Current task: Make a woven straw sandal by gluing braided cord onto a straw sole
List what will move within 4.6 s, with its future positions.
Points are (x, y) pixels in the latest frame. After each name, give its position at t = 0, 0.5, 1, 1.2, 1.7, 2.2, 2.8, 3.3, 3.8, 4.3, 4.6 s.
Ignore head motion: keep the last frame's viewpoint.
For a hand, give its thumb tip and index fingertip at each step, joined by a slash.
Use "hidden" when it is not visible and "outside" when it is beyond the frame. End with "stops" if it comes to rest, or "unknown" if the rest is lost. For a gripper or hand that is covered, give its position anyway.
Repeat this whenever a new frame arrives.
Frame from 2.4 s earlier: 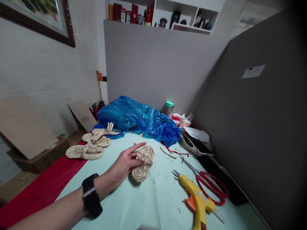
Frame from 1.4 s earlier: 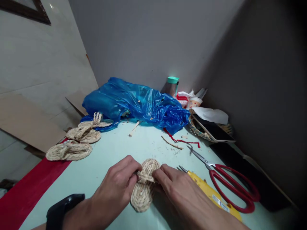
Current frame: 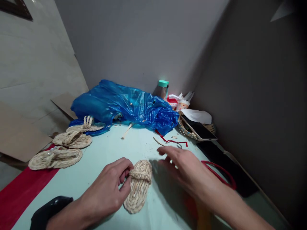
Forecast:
woven straw sandal: (138, 186) (137, 188) (137, 188) (137, 188) (137, 188) (137, 188) (138, 188) (136, 195) (132, 196) (130, 194) (129, 195)
short braided straw cord: (161, 144) (161, 141) (138, 170) (135, 177) (156, 156) (153, 150) (144, 160) (142, 159) (140, 179) (135, 176) (135, 170)
left hand: (129, 177)/(130, 181) (128, 161)/(130, 168) (136, 168)/(143, 169) (137, 175)/(145, 176) (133, 165)/(143, 162) (130, 164)/(136, 164) (144, 163)/(141, 164) (143, 164)/(141, 163) (141, 166)/(139, 162) (135, 169)/(138, 164) (138, 168)/(138, 164)
right hand: (162, 160)/(158, 157) (163, 146)/(162, 148) (147, 178)/(149, 182) (142, 185)/(145, 185) (153, 160)/(150, 163) (150, 158)/(148, 158) (151, 161)/(148, 162) (148, 158)/(141, 160) (140, 178)/(131, 174) (137, 189)/(128, 177) (136, 193)/(127, 182)

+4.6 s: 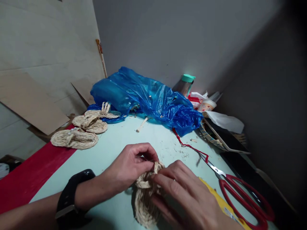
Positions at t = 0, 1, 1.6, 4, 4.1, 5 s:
woven straw sandal: (148, 196) (150, 195) (154, 200) (162, 185) (161, 186) (156, 199)
short braided straw cord: (156, 170) (159, 170) (166, 180) (171, 164) (169, 160) (169, 168)
left hand: (158, 167)/(159, 164) (158, 170)/(157, 160) (161, 177)/(161, 166) (169, 169)/(162, 167) (169, 169)/(162, 160) (169, 187)/(163, 165)
right hand: (159, 197)/(149, 183) (169, 190)/(154, 176) (168, 205)/(157, 205) (179, 168)/(169, 167) (185, 160)/(174, 164) (167, 169)/(166, 176)

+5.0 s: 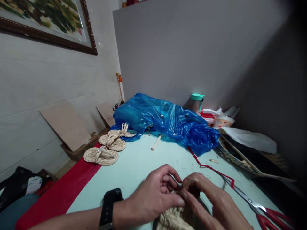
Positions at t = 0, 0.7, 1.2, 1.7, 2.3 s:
woven straw sandal: (174, 219) (177, 225) (171, 227) (167, 226) (173, 212)
short braided straw cord: (185, 187) (190, 176) (186, 213) (178, 220) (185, 219)
left hand: (187, 208)/(179, 183) (187, 198)/(182, 180) (182, 199)/(176, 185) (180, 198)/(178, 189) (177, 192)/(168, 181)
right hand: (183, 188)/(183, 197) (186, 183)/(187, 191) (187, 200)/(179, 199) (191, 210)/(177, 206) (189, 199)/(185, 185)

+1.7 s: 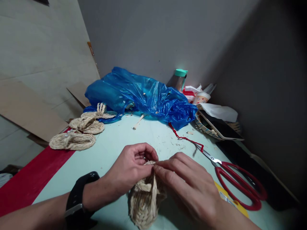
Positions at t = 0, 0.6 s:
woven straw sandal: (145, 195) (150, 183)
short braided straw cord: (154, 188) (161, 187)
left hand: (158, 169)/(157, 162) (156, 164)/(147, 156)
right hand: (167, 178)/(154, 177) (166, 169)/(162, 158)

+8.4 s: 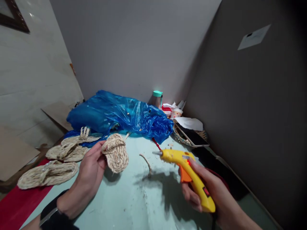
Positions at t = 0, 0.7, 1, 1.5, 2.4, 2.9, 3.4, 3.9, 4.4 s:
woven straw sandal: (116, 153) (133, 182) (135, 193) (137, 198) (138, 203) (136, 202) (134, 204) (132, 208) (129, 206)
short braided straw cord: (147, 163) (147, 163) (147, 163) (162, 154) (168, 166) (162, 189) (159, 195) (162, 193) (152, 203)
yellow hot glue gun: (187, 169) (174, 199) stops
left hand: (111, 145)/(110, 143) (132, 159)/(133, 158) (136, 166)/(137, 170) (138, 171)/(140, 177) (141, 175)/(142, 180) (139, 174)/(142, 175) (142, 177)/(141, 180) (141, 181)/(138, 183) (140, 178)/(137, 179)
right hand: (185, 159)/(184, 196) (165, 169)/(170, 175) (153, 167)/(155, 173) (155, 153)/(157, 158) (146, 172)/(153, 176) (148, 175)/(152, 179) (147, 178)/(148, 181) (148, 181)/(146, 187) (151, 187)/(140, 185)

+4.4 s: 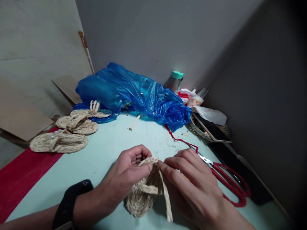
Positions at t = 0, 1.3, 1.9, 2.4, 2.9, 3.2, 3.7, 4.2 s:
woven straw sandal: (143, 190) (159, 191) (156, 188) (159, 188) (159, 189) (159, 191) (163, 198) (156, 203)
short braided straw cord: (165, 190) (164, 199) (159, 196) (160, 195) (160, 197) (159, 201) (159, 203) (146, 205)
left hand: (156, 164)/(152, 164) (167, 174)/(157, 168) (167, 170)/(155, 166) (173, 172)/(155, 167) (169, 173)/(156, 171) (164, 168)/(159, 165) (164, 177)/(160, 172) (162, 187)/(159, 180)
right hand: (169, 176)/(158, 171) (163, 178)/(167, 168) (158, 176)/(161, 169) (159, 173)/(162, 172) (158, 175)/(162, 175) (162, 176)/(165, 166) (174, 170)/(172, 176) (185, 156)/(181, 157)

